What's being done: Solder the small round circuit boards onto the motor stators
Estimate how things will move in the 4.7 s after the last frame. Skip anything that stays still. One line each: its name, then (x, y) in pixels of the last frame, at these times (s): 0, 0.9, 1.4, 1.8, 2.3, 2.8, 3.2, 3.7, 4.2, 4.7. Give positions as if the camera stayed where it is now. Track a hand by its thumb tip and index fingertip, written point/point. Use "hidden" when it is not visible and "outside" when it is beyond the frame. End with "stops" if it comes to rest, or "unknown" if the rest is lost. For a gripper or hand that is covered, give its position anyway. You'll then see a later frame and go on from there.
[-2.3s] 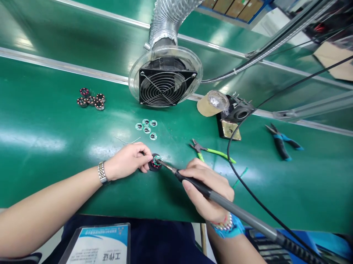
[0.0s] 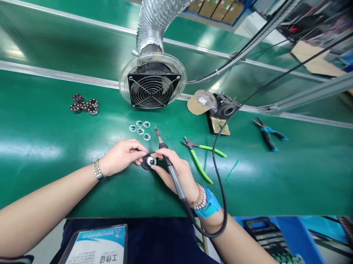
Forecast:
soldering iron: (172, 172) (171, 176) (173, 173) (172, 173) (197, 197) (198, 204) (197, 205) (201, 201) (171, 174) (172, 173)
left hand: (147, 153)/(148, 156) (151, 158)/(148, 160) (148, 160)/(147, 162) (146, 160)/(146, 161) (145, 161)/(145, 162) (145, 161)/(146, 161) (146, 161)/(146, 161) (145, 161)/(146, 162) (143, 157)/(144, 157) (149, 164)/(148, 165)
right hand: (154, 165)/(154, 155) (157, 165)/(154, 158) (157, 165)/(155, 154) (156, 165)/(154, 155) (175, 181)/(171, 165) (171, 185)/(162, 177) (171, 186)/(162, 179) (177, 184)/(169, 173) (154, 165)/(151, 156) (155, 166)/(152, 157)

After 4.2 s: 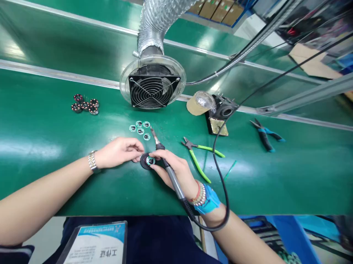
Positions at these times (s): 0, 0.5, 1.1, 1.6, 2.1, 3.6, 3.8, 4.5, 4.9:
soldering iron: (170, 173) (171, 173) (170, 176) (171, 176) (184, 174) (211, 178) (215, 176) (189, 157) (165, 169)
left hand: (142, 157)/(144, 157) (149, 163)/(148, 164) (149, 161)/(147, 165) (148, 161)/(147, 163) (146, 160)/(145, 164) (146, 160)/(145, 165) (146, 160)/(145, 165) (141, 166)/(144, 155) (148, 167)/(145, 155)
right hand: (154, 165)/(150, 156) (154, 165)/(151, 156) (157, 164)/(148, 160) (156, 165)/(150, 161) (165, 164)/(160, 156) (180, 172)/(172, 169) (185, 171)/(177, 167) (170, 152)/(171, 144) (151, 165)/(151, 156)

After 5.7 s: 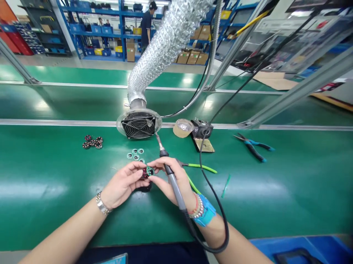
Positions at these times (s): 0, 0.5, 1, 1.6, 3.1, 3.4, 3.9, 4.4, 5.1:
soldering iron: (172, 178) (168, 181) (166, 182) (159, 182) (190, 172) (190, 170) (184, 175) (183, 176) (178, 183)
motor stator with round circuit board on top: (148, 172) (153, 163) (149, 165) (147, 165) (111, 107) (110, 106) (70, 118) stops
copper-wound motor stator: (86, 145) (86, 145) (86, 145) (86, 145) (86, 145) (86, 145) (86, 145) (76, 156) (135, 171)
left hand: (143, 171)/(145, 167) (145, 177)/(145, 172) (143, 172)/(144, 172) (145, 174)/(145, 173) (111, 113)/(109, 113) (112, 118)/(107, 115) (106, 134)/(105, 141) (88, 161)/(84, 151) (135, 175)/(137, 166)
right hand: (151, 177)/(155, 164) (153, 177)/(151, 168) (151, 179)/(150, 168) (146, 180)/(145, 165) (173, 167)/(176, 154) (173, 166)/(176, 153) (167, 168)/(170, 157) (166, 169)/(170, 158) (157, 174)/(159, 166)

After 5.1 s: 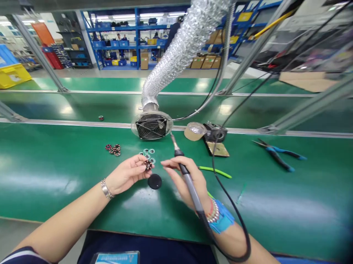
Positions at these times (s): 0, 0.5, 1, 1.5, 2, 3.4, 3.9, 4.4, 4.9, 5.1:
soldering iron: (188, 178) (182, 173) (191, 168) (193, 168) (189, 169) (206, 192) (198, 193) stops
copper-wound motor stator: (148, 165) (160, 175) (160, 173) (160, 173) (159, 173) (155, 171) (148, 170) stops
green-handled cutters: (205, 171) (205, 171) (205, 171) (205, 171) (205, 171) (193, 177) (180, 184) (179, 187) stops
left hand: (148, 169)/(150, 161) (158, 174)/(160, 171) (159, 172)/(159, 174) (159, 174)/(160, 171) (161, 180)/(159, 173) (156, 180)/(158, 171) (148, 180)/(150, 171) (149, 182)/(151, 172) stops
right hand: (168, 170)/(170, 162) (162, 171)/(167, 158) (172, 163)/(179, 154) (172, 163)/(180, 153) (171, 164)/(179, 154) (196, 184)/(196, 177) (180, 191)/(179, 186) (179, 195)/(179, 190) stops

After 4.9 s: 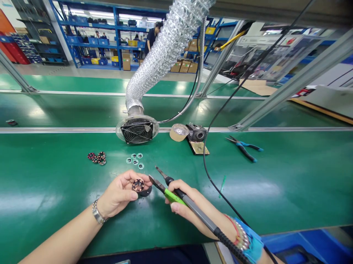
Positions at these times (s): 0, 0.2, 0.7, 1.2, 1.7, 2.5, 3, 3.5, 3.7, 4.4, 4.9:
soldering iron: (189, 200) (189, 200) (191, 199) (190, 200) (190, 200) (191, 200) (191, 200) (188, 185) (189, 185) (155, 194) (174, 181)
copper-wound motor stator: (138, 186) (138, 186) (138, 185) (138, 187) (138, 188) (140, 192) (141, 192) (144, 186) stops
green-handled cutters: (170, 194) (170, 194) (172, 192) (172, 194) (172, 194) (172, 195) (172, 195) (176, 174) (181, 173) (184, 174) (184, 174)
left hand: (138, 197)/(140, 183) (138, 196)/(140, 183) (138, 194)/(141, 183) (137, 194)/(143, 186) (137, 195)/(143, 186) (139, 198)/(146, 191) (139, 198)/(147, 191) (149, 195)/(146, 184) (151, 193)/(145, 183) (150, 197)/(144, 187) (144, 168)/(143, 165)
right hand: (171, 203)/(170, 197) (172, 203)/(170, 197) (174, 201)/(172, 195) (175, 203)/(172, 197) (174, 203)/(172, 198) (176, 204)/(173, 198) (175, 204)/(173, 198) (179, 181)/(179, 173) (175, 181)/(178, 171) (148, 191)/(144, 189) (160, 176)/(163, 171)

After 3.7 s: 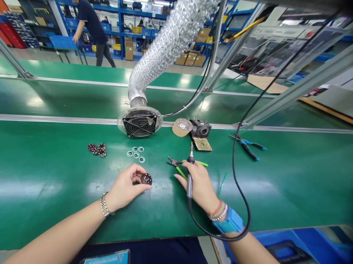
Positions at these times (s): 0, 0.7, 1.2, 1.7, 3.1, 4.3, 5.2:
soldering iron: (190, 180) (156, 188) (176, 175) (164, 178) (159, 189) (161, 187) (164, 189)
small round green circuit board: (142, 159) (142, 159) (144, 159) (150, 161) (147, 178) stops
left hand: (151, 186)/(146, 176) (150, 190)/(144, 180) (144, 161)/(144, 158) (154, 164)/(145, 166) (143, 174)/(141, 173) (146, 189)/(144, 179) (148, 178)/(145, 182)
right hand: (176, 176)/(180, 166) (148, 184)/(145, 182) (161, 170)/(164, 165) (153, 172)/(151, 164) (147, 185)/(147, 176) (148, 184)/(147, 176) (152, 181)/(149, 174)

